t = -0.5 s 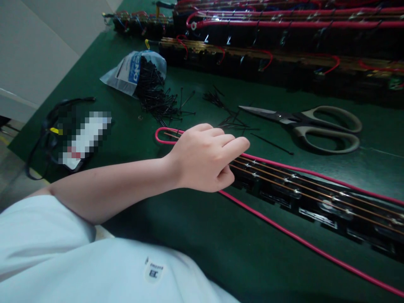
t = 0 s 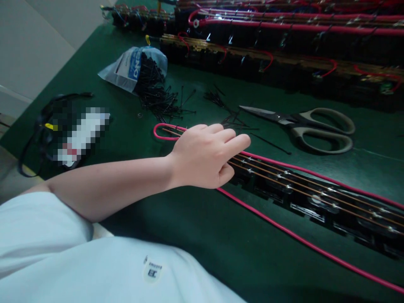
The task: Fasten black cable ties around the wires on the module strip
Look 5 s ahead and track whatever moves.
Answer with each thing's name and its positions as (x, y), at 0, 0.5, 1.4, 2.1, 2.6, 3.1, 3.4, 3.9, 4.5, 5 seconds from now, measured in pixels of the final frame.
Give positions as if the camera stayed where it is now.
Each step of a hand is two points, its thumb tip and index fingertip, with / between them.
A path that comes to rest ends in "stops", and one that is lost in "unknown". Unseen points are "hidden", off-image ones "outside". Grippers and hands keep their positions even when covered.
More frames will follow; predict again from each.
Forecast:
black module strip with red wire: (287, 187) (293, 187) (291, 186) (289, 186) (288, 185) (285, 183) (282, 183) (284, 180) (286, 182) (281, 181)
left hand: (225, 156)/(237, 147) (226, 157)/(236, 152) (225, 156)/(231, 156) (227, 156)/(232, 156) (227, 155)/(232, 155) (226, 156)/(231, 155) (225, 156)/(230, 155) (237, 167)/(244, 167) (254, 177)/(251, 158) (249, 172)/(248, 156)

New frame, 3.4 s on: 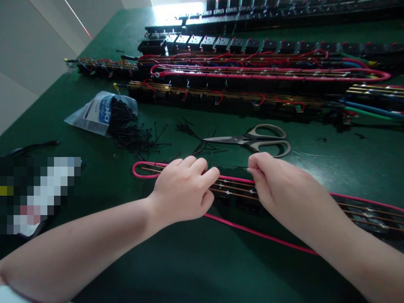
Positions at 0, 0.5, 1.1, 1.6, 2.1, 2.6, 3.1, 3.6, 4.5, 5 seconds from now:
left hand: (203, 181)/(208, 178) (214, 194)/(220, 191) (230, 197)/(225, 181) (226, 193)/(222, 179) (225, 192)/(227, 175) (226, 194)/(229, 171) (225, 194)/(233, 170) (225, 193)/(233, 171) (224, 191)/(236, 171) (225, 192)/(236, 169)
right hand: (253, 166)/(252, 174) (249, 168)/(250, 172) (247, 167)/(249, 172) (239, 171)/(249, 171) (244, 171)/(253, 172) (245, 174)/(250, 175) (237, 173)/(244, 171) (237, 171)/(245, 172) (238, 171)/(244, 175) (240, 168)/(243, 167)

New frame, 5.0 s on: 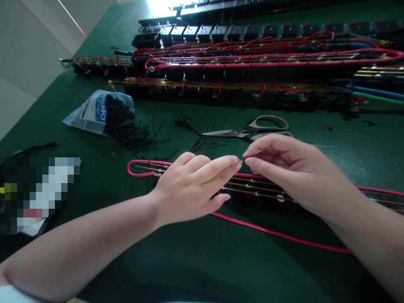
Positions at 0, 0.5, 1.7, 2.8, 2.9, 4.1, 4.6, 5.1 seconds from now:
black cable tie: (241, 159) (243, 160) (244, 160) (246, 158) (246, 157) (235, 185) (230, 192) (230, 189)
left hand: (226, 187)/(237, 163) (227, 189)/(233, 167) (228, 190)/(230, 168) (224, 186)/(222, 171) (225, 187)/(222, 169) (224, 186)/(223, 173) (221, 187)/(217, 183) (226, 190)/(230, 177)
right hand: (240, 161)/(244, 160) (243, 159)/(246, 160) (243, 159)/(246, 160) (245, 157)/(250, 156) (247, 156)/(252, 155) (240, 183)/(244, 192) (234, 189)/(236, 205) (234, 188)/(239, 205)

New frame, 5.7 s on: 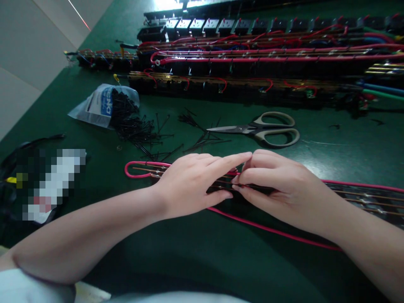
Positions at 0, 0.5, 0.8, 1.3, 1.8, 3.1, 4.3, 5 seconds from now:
black cable tie: (236, 177) (239, 170) (239, 169) (240, 170) (239, 171) (241, 173) (240, 174) (238, 171)
left hand: (226, 187)/(246, 155) (227, 187)/(239, 164) (227, 187)/(234, 170) (227, 185)/(234, 171) (228, 186)/(235, 171) (228, 187)/(236, 171) (230, 186)/(235, 174) (230, 186)/(236, 168)
right hand: (239, 181)/(240, 195) (241, 174)/(240, 184) (240, 172)/(239, 180) (240, 173)/(244, 182) (241, 173)/(243, 186) (240, 174)/(249, 185) (240, 176)/(247, 183) (244, 172)/(241, 176)

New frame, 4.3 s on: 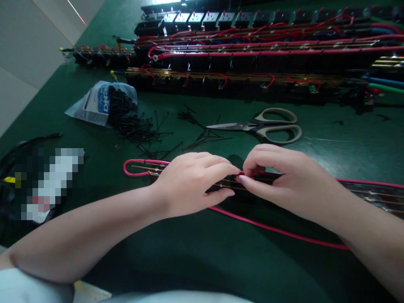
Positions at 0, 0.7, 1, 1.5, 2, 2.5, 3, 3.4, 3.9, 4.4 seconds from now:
black cable tie: (241, 172) (238, 169) (239, 169) (242, 172) (243, 171) (244, 174) (244, 168) (244, 167) (244, 169) (247, 164)
left hand: (231, 185)/(236, 172) (230, 184)/(236, 166) (230, 184)/(236, 169) (228, 182)/(235, 170) (228, 182)/(233, 172) (228, 182)/(235, 173) (230, 181)/(226, 177) (231, 183)/(239, 173) (230, 183)/(238, 175) (231, 182)/(236, 176)
right hand: (241, 174)/(248, 182) (244, 170)/(241, 174) (245, 170)/(240, 175) (249, 172)/(249, 178) (250, 171)/(251, 178) (250, 174)/(251, 181) (247, 166)/(249, 173) (246, 165)/(247, 170) (251, 164)/(252, 170) (254, 154)/(262, 157)

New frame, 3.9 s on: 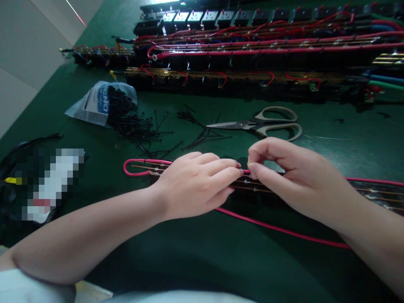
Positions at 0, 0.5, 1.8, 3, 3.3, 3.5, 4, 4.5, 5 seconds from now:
black cable tie: (244, 167) (247, 163) (246, 159) (238, 163) stops
left hand: (230, 181)/(238, 174) (231, 181)/(236, 175) (233, 183)/(239, 173) (234, 181)/(229, 170) (233, 181)/(230, 169) (234, 181)/(229, 171) (234, 182)/(230, 175) (233, 181)/(228, 175) (234, 183)/(230, 172)
right hand: (250, 162)/(252, 169) (253, 153)/(262, 156) (246, 153)/(250, 161) (251, 164)/(242, 173) stops

